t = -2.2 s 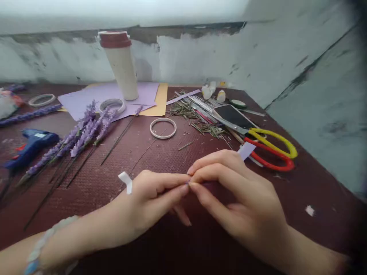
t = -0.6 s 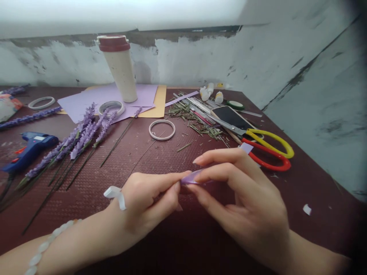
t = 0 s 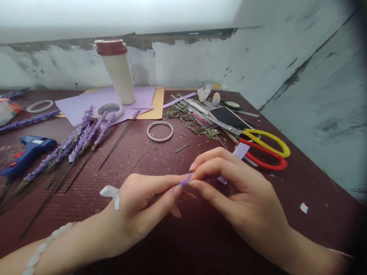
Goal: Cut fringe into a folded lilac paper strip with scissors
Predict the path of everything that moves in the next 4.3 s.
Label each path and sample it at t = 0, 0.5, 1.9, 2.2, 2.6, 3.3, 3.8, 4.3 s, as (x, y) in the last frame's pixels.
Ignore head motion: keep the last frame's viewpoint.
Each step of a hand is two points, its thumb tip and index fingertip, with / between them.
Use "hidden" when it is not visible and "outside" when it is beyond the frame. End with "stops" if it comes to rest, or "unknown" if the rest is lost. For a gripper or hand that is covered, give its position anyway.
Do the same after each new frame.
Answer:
lilac paper strip: (186, 181) (185, 182) (190, 183) (194, 178) (192, 182) stops
left hand: (179, 186)/(196, 194) (183, 189)/(193, 183) (181, 176)/(186, 193) (176, 182)/(182, 187) (176, 191)/(186, 192) (172, 180)/(188, 185) (177, 185)/(190, 192) (176, 185)/(188, 192)
right hand: (188, 176)/(194, 189) (193, 174)/(195, 188) (200, 178)/(193, 190) (200, 180)/(194, 193) (201, 178)/(198, 195) (193, 179)/(195, 189) (196, 173)/(198, 185) (200, 171)/(198, 189)

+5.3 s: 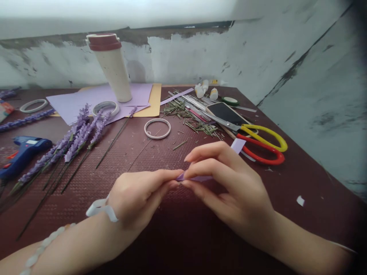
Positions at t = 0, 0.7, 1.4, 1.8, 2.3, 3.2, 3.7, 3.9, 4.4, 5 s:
lilac paper strip: (182, 178) (184, 174) (185, 176) (184, 174) (182, 179) (181, 177) (181, 174) (181, 174) (183, 173) (186, 169)
left hand: (167, 174)/(182, 179) (166, 176)/(182, 178) (169, 175)/(183, 181) (173, 173)/(180, 178) (166, 178)/(189, 183) (168, 179)/(183, 185) (169, 179)/(182, 188) (169, 180)/(182, 186) (163, 179)/(178, 178) (175, 180)/(182, 168)
right hand: (189, 172)/(186, 182) (186, 167)/(191, 178) (192, 166)/(192, 180) (193, 168)/(187, 179) (192, 172)/(189, 189) (189, 168)/(187, 182) (186, 169)/(185, 186) (187, 169)/(184, 188) (190, 170)/(182, 180) (193, 166)/(191, 176)

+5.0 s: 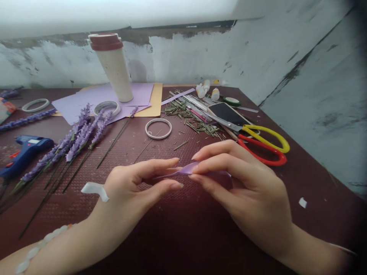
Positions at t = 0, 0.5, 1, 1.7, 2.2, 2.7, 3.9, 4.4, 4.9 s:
lilac paper strip: (188, 170) (184, 175) (186, 176) (188, 172) (188, 177) (187, 172) (188, 174) (183, 181) (186, 176)
left hand: (176, 181)/(183, 168) (172, 181)/(189, 178) (172, 182)/(189, 182) (177, 182)/(178, 162) (169, 180)/(192, 189) (171, 179)/(187, 180) (170, 164)/(184, 180) (175, 181)/(188, 182) (174, 180)/(186, 182)
right hand: (194, 166)/(192, 177) (191, 171)/(190, 184) (195, 171)/(193, 183) (195, 169)/(191, 180) (192, 178)/(184, 192) (191, 168)/(194, 180) (197, 166)/(197, 179) (187, 175)/(186, 186) (193, 170)/(195, 185)

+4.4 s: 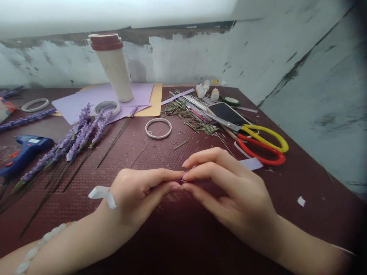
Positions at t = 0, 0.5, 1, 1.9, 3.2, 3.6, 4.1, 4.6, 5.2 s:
lilac paper strip: (183, 180) (186, 175) (187, 176) (194, 180) (194, 203) (185, 199) (198, 183) (186, 177) (187, 177)
left hand: (175, 180)/(188, 181) (174, 179)/(186, 181) (181, 180)/(190, 189) (179, 186)/(187, 192) (177, 189)/(177, 199) (175, 195)/(176, 208) (168, 173)/(174, 184) (171, 176)/(180, 183) (166, 176)/(178, 185)
right hand: (187, 174)/(186, 185) (193, 169)/(195, 183) (196, 166)/(197, 182) (191, 175)/(182, 183) (179, 188)/(191, 208) (186, 198)/(193, 205) (189, 178)/(194, 186) (193, 168)/(194, 183) (195, 170)/(193, 185)

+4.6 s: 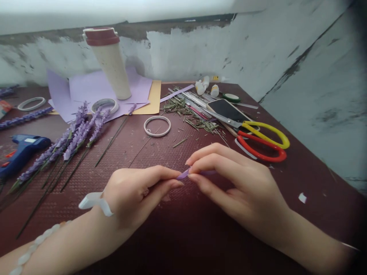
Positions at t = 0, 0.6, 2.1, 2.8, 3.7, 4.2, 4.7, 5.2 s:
lilac paper strip: (185, 175) (186, 175) (184, 175) (186, 172) (194, 173) (193, 168) (183, 173) (184, 171)
left hand: (170, 175)/(179, 181) (165, 174)/(177, 183) (176, 183)/(190, 187) (174, 182)/(187, 181) (173, 179)/(184, 188) (165, 177)/(184, 187) (164, 174)/(178, 179) (166, 172)/(179, 176)
right hand: (192, 166)/(193, 181) (194, 168)/(192, 184) (191, 166)/(190, 180) (191, 167)/(190, 180) (200, 177)/(187, 197) (192, 172)/(188, 186) (197, 164)/(184, 178) (192, 168)/(187, 182)

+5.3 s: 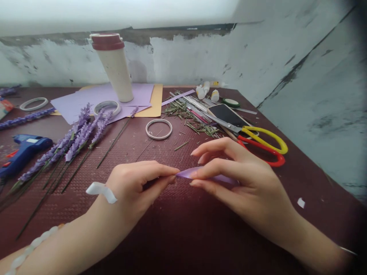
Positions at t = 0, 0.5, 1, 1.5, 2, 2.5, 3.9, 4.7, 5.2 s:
lilac paper strip: (188, 173) (189, 173) (186, 174) (186, 179) (196, 181) (190, 179) (184, 177) (187, 177) (188, 176)
left hand: (169, 175)/(181, 180) (169, 174)/(180, 182) (171, 173)/(181, 177) (185, 186)/(198, 189) (201, 191)/(202, 184) (196, 195)/(204, 187) (167, 180)/(185, 183) (178, 181)/(191, 185) (179, 182)/(190, 182)
right hand: (195, 169)/(193, 183) (198, 168)/(197, 182) (195, 166)/(191, 182) (193, 175)/(190, 185) (196, 182)/(189, 200) (192, 173)/(193, 185) (191, 174)/(187, 185) (193, 171)/(194, 183) (191, 168)/(193, 179)

